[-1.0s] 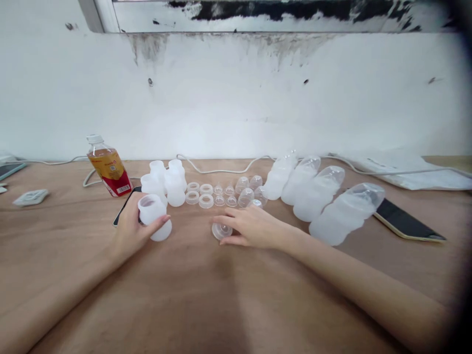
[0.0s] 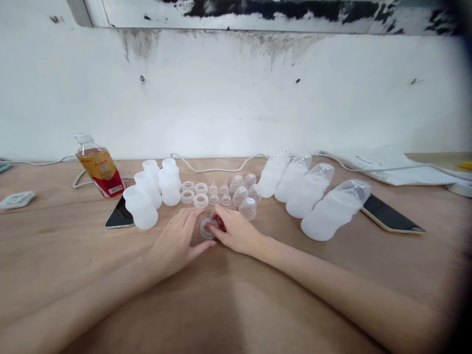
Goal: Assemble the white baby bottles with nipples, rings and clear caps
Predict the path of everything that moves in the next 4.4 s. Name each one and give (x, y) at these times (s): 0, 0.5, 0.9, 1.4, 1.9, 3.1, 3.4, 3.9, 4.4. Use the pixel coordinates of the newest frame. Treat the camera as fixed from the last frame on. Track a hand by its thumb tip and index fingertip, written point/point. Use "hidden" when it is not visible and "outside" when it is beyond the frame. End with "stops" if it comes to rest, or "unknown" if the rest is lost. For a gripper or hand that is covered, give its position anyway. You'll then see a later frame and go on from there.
white baby bottle body: (268, 181) (268, 181) (268, 181) (268, 181) (268, 180) (204, 239) (203, 240) (187, 230) (197, 235)
white screw ring: (208, 228) (206, 221) (206, 223) (201, 215) (202, 215) (201, 211) stops
white screw ring: (275, 165) (275, 165) (275, 165) (275, 165) hidden (212, 232) (211, 233) (196, 224) (207, 231)
clear bottle nipple: (210, 225) (212, 219) (217, 216) (218, 213) stops
clear bottle nipple: hidden hidden hidden hidden hidden (222, 225) (224, 229) (203, 221) (218, 228)
clear bottle cap: (282, 156) (282, 156) (282, 156) (282, 156) hidden (224, 224) (229, 228) (269, 212) (260, 205)
left hand: (210, 242)/(205, 215) (212, 227)/(211, 215) (205, 227)/(203, 219) (199, 220)/(200, 211) (201, 221)/(201, 209) (214, 242)/(218, 216) (218, 246)/(218, 218) (209, 233)/(200, 217) (211, 245)/(211, 215)
right hand: (209, 226)/(213, 224) (213, 214)/(214, 219) (216, 211)/(218, 216) (220, 215)/(218, 202) (258, 173)/(260, 160) (209, 236)/(218, 226) (215, 251)/(215, 231) (274, 222)/(267, 210) (245, 195)/(245, 185)

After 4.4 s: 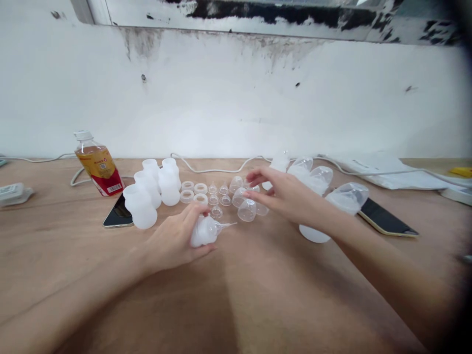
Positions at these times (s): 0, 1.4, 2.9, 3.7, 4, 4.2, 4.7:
white baby bottle body: (198, 234) (200, 232) (166, 199) stops
white screw ring: (207, 230) (211, 229) (217, 239) (193, 230) (188, 215) stops
clear bottle nipple: (218, 227) (221, 227) (217, 236) (234, 220) (230, 215) stops
left hand: (212, 244)/(212, 214) (212, 239)/(215, 199) (203, 218)/(207, 209) (193, 234)/(187, 231) (184, 221)/(189, 220) stops
right hand: (247, 195)/(246, 185) (208, 249)/(207, 217) (218, 239)/(214, 234) (235, 222)/(235, 219) (237, 219)/(229, 213) (236, 216)/(225, 208) (209, 201)/(202, 196)

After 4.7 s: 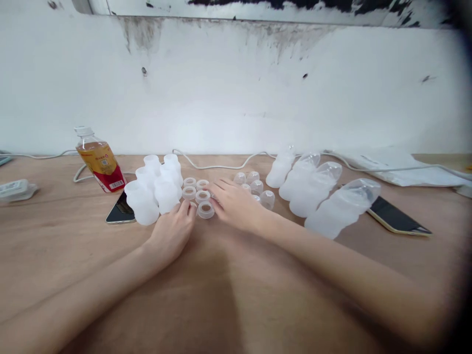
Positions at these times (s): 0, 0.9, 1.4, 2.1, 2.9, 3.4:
white baby bottle body: (330, 216) (331, 217) (243, 229) (199, 233) (194, 237) (208, 242)
white screw ring: (353, 199) (353, 198) (276, 219) (209, 229) (223, 237) (222, 240)
clear bottle nipple: hidden hidden (294, 213) (220, 227) (233, 235) (234, 241)
clear bottle cap: (367, 191) (319, 206) (293, 214) (269, 230) (268, 221) (268, 221)
left hand: (187, 217)/(192, 215) (184, 218)/(196, 207) (232, 245)/(224, 199) (221, 241)/(212, 211) (215, 242)/(227, 221) (211, 248)/(208, 235)
right hand: (211, 197)/(204, 192) (320, 186)/(338, 177) (264, 219)/(288, 213) (264, 238)/(268, 224) (222, 239)/(226, 245) (220, 250)/(216, 235)

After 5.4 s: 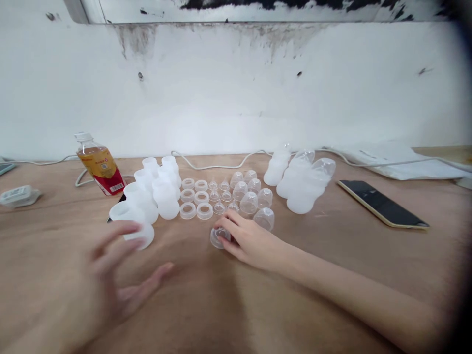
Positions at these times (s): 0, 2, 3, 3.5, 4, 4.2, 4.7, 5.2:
white baby bottle body: (305, 194) (310, 214) (208, 257) (198, 270) (193, 264) (193, 265) (208, 252) (211, 233)
white screw ring: (220, 237) (207, 228) (164, 228) stops
white screw ring: (319, 175) (338, 189) (222, 254) (228, 261) (215, 244) (211, 241) (220, 240) (220, 219)
clear bottle nipple: (221, 234) (223, 220) stops
clear bottle nipple: hidden (353, 177) (238, 249) (248, 257) (221, 238) (216, 233) (225, 232) (226, 214)
clear bottle cap: (326, 166) (357, 175) (244, 248) (256, 257) (304, 211) (285, 216) (275, 215) (275, 215)
left hand: (165, 255)/(152, 226) (215, 238)/(215, 212) (242, 286)/(238, 249) (249, 298)/(231, 276) (223, 262)/(214, 259) (222, 253)/(216, 254) (231, 272)/(222, 244) (225, 247)/(216, 223)
right hand: (222, 236)/(216, 233) (307, 181)/(338, 182) (230, 260)/(242, 244) (243, 284)/(245, 258) (306, 212)/(307, 201) (281, 225)/(277, 209) (283, 199)/(286, 185) (210, 227)/(224, 227)

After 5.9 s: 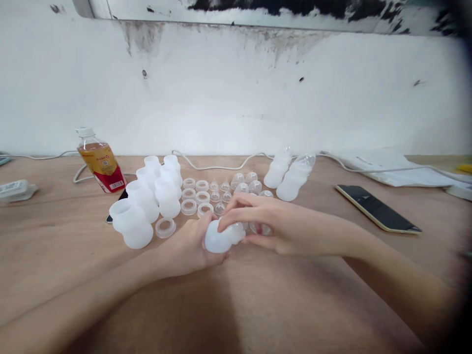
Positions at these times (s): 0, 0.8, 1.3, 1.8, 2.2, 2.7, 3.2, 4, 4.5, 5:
white baby bottle body: (216, 238) (212, 233) (132, 210) (159, 220) stops
white screw ring: (235, 231) (243, 201) (168, 242) (200, 236) (196, 231) (220, 255) (220, 247) (212, 227) (212, 225) hidden
clear bottle nipple: (246, 228) (257, 201) (225, 224) (205, 238) (201, 231) (227, 254) (235, 240) (243, 221) stops
left hand: (227, 253)/(224, 226) (227, 261)/(214, 225) (144, 223)/(140, 192) (169, 229)/(159, 200) (163, 223)/(155, 195) (228, 277)/(228, 246) (219, 258)/(222, 243) (210, 232)/(211, 221) (210, 230)/(213, 215) (227, 229)/(230, 219)
right hand: (239, 240)/(219, 233) (254, 213)/(234, 201) (168, 251)/(158, 234) (201, 248)/(189, 232) (196, 240)/(189, 229) (217, 261)/(226, 251) (231, 245)/(229, 237) (245, 222)/(246, 219) (241, 219)/(243, 221) (240, 216)/(242, 220)

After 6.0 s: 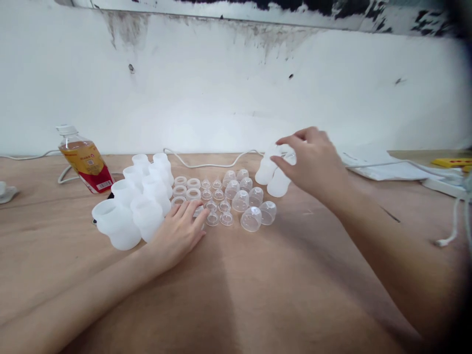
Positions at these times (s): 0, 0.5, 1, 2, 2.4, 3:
white baby bottle body: (280, 181) (280, 181) (257, 200) (182, 264) (180, 260) (208, 227)
white screw ring: (288, 160) (289, 164) (269, 181) (198, 240) (194, 238) (215, 214)
clear bottle nipple: hidden hidden hidden (202, 233) (198, 230) (223, 207)
clear bottle cap: (296, 157) (297, 157) (298, 167) (300, 200) (274, 228) hidden
left hand: (200, 227)/(207, 214) (187, 225)/(198, 220) (226, 221)/(221, 182) (226, 250)/(213, 226) (216, 245)/(206, 226) (224, 233)/(211, 209)
right hand: (272, 159)/(277, 147) (283, 162)/(299, 152) unknown

